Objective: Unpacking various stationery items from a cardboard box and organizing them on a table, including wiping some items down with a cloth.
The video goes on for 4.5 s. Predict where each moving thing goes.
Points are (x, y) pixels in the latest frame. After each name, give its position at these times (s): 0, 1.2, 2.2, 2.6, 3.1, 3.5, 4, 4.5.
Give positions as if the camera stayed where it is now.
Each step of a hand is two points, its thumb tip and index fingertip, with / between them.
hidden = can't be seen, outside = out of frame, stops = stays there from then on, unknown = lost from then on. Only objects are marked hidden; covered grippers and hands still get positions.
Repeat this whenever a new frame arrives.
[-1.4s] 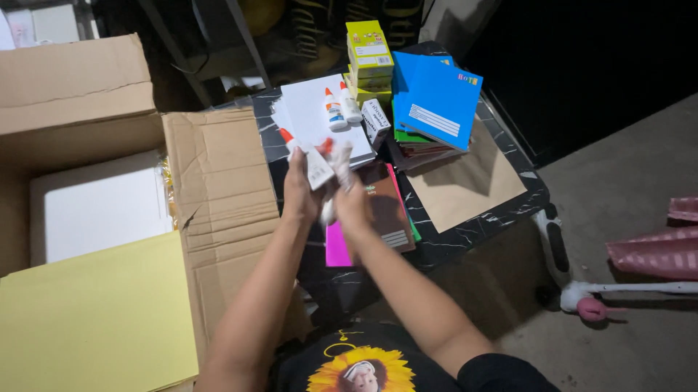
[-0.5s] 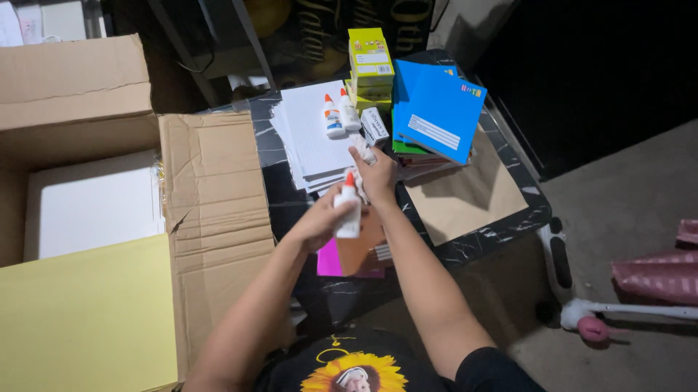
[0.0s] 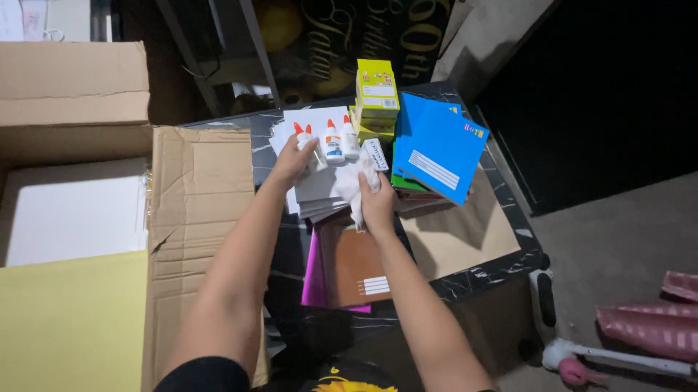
white cloth: (356, 182) (152, 220) (143, 286) (170, 218) (142, 189) (134, 238) (165, 233) (164, 204)
pair of white glue bottles: (310, 151) (324, 149) stops
stack of yellow folders: (68, 327) (68, 327) (48, 338) (105, 251) (98, 202) (60, 184) outside outside
green paper fastener box: hidden hidden hidden hidden (120, 186) (98, 238) (133, 238) (135, 232)
left hand: (317, 142)/(310, 139) (183, 239)/(179, 245) (117, 276)/(127, 234) (109, 290)/(67, 245) (47, 305)/(14, 270) outside outside outside
right hand: (360, 175)/(364, 169) (168, 230)/(154, 208) (103, 298)/(121, 281) (141, 215)/(153, 215) (112, 167)/(121, 179) (124, 225)/(124, 227) (156, 219)/(156, 220) (144, 233)/(149, 222)

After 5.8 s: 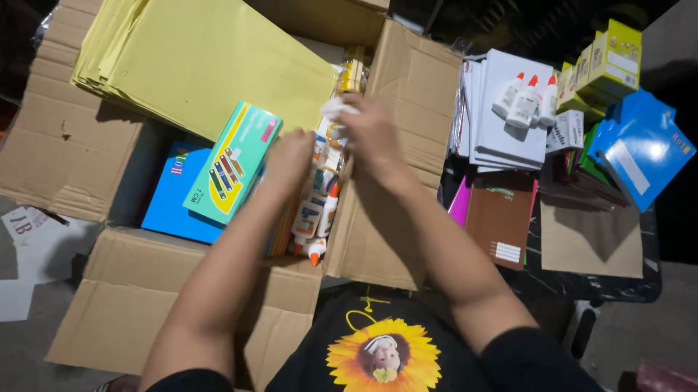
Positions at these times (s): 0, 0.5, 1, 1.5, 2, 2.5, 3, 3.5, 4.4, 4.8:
white cloth: (338, 112) (381, 141) (390, 141) (413, 146) (486, 128) (494, 157) (500, 136) (503, 145) (564, 111) (514, 110)
white glue bottle with orange cap: hidden (318, 135) (327, 165) (367, 118) (500, 127) (516, 122) (497, 132) (537, 141) (505, 120) (524, 136)
white glue bottle with orange cap: hidden hidden hidden (337, 140) (402, 142) (461, 143) (458, 138) (474, 164) (498, 134) (507, 130)
left hand: (307, 148)/(307, 142) (312, 152)/(303, 141) (331, 203)/(327, 166) (365, 149)/(362, 134) (471, 153)/(475, 143) (490, 141)/(494, 131) (483, 156)/(482, 134) (506, 179)/(513, 147) (468, 108)/(465, 105) (465, 126)/(466, 125)
right hand: (338, 130)/(332, 122) (391, 162)/(380, 147) (394, 169)/(387, 153) (405, 164)/(408, 151) (501, 143)/(495, 124) (490, 152)/(489, 140) (514, 139)/(501, 132) (530, 139)/(512, 137) (537, 141)/(565, 112) (483, 141)/(493, 118)

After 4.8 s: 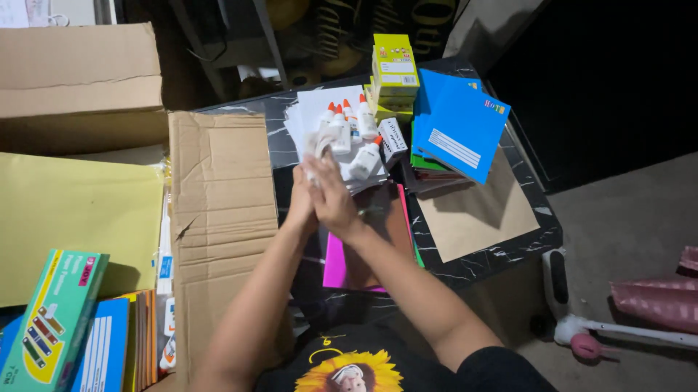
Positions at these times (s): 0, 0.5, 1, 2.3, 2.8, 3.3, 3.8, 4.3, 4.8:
white cloth: (320, 147) (362, 159) (365, 156) (129, 271) (130, 259) (112, 238) (173, 222) (145, 238) (162, 187)
white glue bottle with orange cap: (336, 167) (362, 178) (355, 166) (337, 177) stops
pair of white glue bottles: hidden hidden hidden (198, 331) (102, 299) (146, 280) (136, 258) (174, 255) (183, 231)
left hand: (312, 168)/(316, 165) (362, 186)/(358, 186) (342, 163)/(340, 156) (219, 339)/(210, 311) (114, 288)/(118, 275) (171, 273)/(130, 243) (168, 256)/(137, 230) (156, 237)/(175, 219) (204, 228)/(198, 209)
right hand: (309, 184)/(306, 161) (403, 146)/(390, 152) (360, 179)/(350, 160) (166, 293)/(124, 291) (147, 273)/(130, 257) (144, 272)/(115, 250) (163, 229)/(157, 206) (160, 261)/(144, 255) (154, 214)/(146, 202)

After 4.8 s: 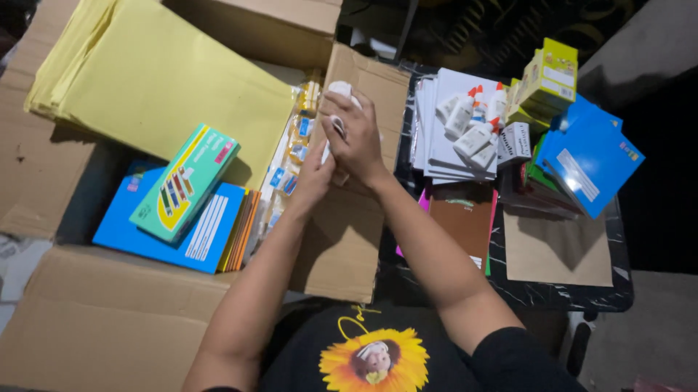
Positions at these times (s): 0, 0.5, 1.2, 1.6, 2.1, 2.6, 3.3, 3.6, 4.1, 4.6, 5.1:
white cloth: (341, 100) (372, 127) (390, 135) (449, 143) (537, 138) (525, 158) (449, 125) (319, 155) (307, 150) (306, 195) (347, 188)
pair of white glue bottles: (329, 147) (334, 133) (374, 158) (456, 161) (478, 131) (483, 127) (487, 149) stops
green paper fastener box: (185, 182) (185, 182) (185, 182) (185, 182) (185, 182) (185, 182) (185, 182) (185, 182) (226, 167) (337, 128) (388, 138)
left hand: (340, 152)/(340, 134) (326, 141)/(343, 140) (359, 139)/(366, 126) (445, 171)/(445, 142) (489, 142)/(480, 130) (486, 131)/(466, 117) (427, 129)/(422, 115) (301, 156)/(303, 142) (240, 198)/(198, 164) (304, 144)/(333, 150) (353, 146)/(381, 150)
right hand: (325, 121)/(322, 108) (355, 152)/(358, 123) (395, 134)/(383, 138) (479, 138)/(470, 140) (555, 142)/(544, 144) (521, 152)/(515, 153) (444, 142)/(463, 109) (326, 163)/(313, 141) (308, 165)/(304, 138) (319, 202)/(306, 180) (348, 202)/(335, 179)

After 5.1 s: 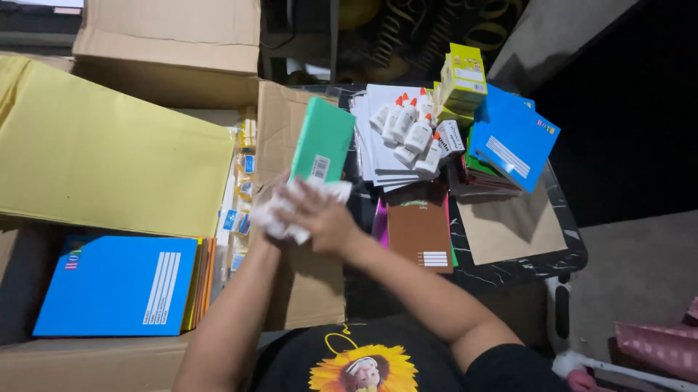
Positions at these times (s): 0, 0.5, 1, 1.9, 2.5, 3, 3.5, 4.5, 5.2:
white cloth: (292, 209) (309, 170) (312, 127) (321, 161) (326, 101) (291, 132) (329, 86) (332, 202) (341, 183)
green paper fastener box: (320, 152) (323, 161) (322, 151) (314, 153) (307, 165) (292, 159) (315, 167) (307, 140) (336, 142)
left hand: (289, 167)/(319, 165) (295, 172)/(320, 169) (304, 162)/(321, 153) (299, 158)/(313, 147) (295, 160)/(318, 153) (289, 158)/(305, 142) (311, 162)/(325, 149) (286, 146)/(278, 130) (300, 178)/(288, 167)
right hand: (297, 223)/(278, 203) (312, 186)/(299, 171) (313, 147)/(308, 126) (326, 174)/(320, 162) (320, 127)/(323, 97) (289, 152)/(280, 137) (321, 110)/(324, 89) (321, 188)/(325, 176) (342, 170)/(347, 165)

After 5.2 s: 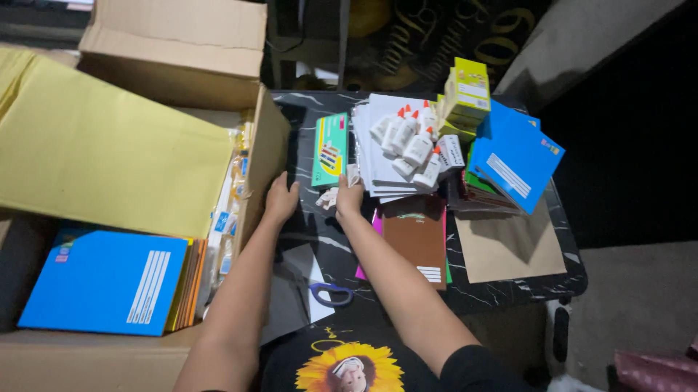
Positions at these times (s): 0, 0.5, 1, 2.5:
white cloth: (338, 189) (289, 229) (264, 216) (226, 195)
green paper fastener box: (330, 150) (327, 177) stops
left hand: (297, 183)/(286, 170) (300, 180)/(297, 172) (152, 194)/(143, 185) (145, 239)/(124, 228)
right hand: (340, 177)/(346, 172) (280, 231)/(273, 238) (244, 237)/(237, 228) (240, 213)/(235, 190)

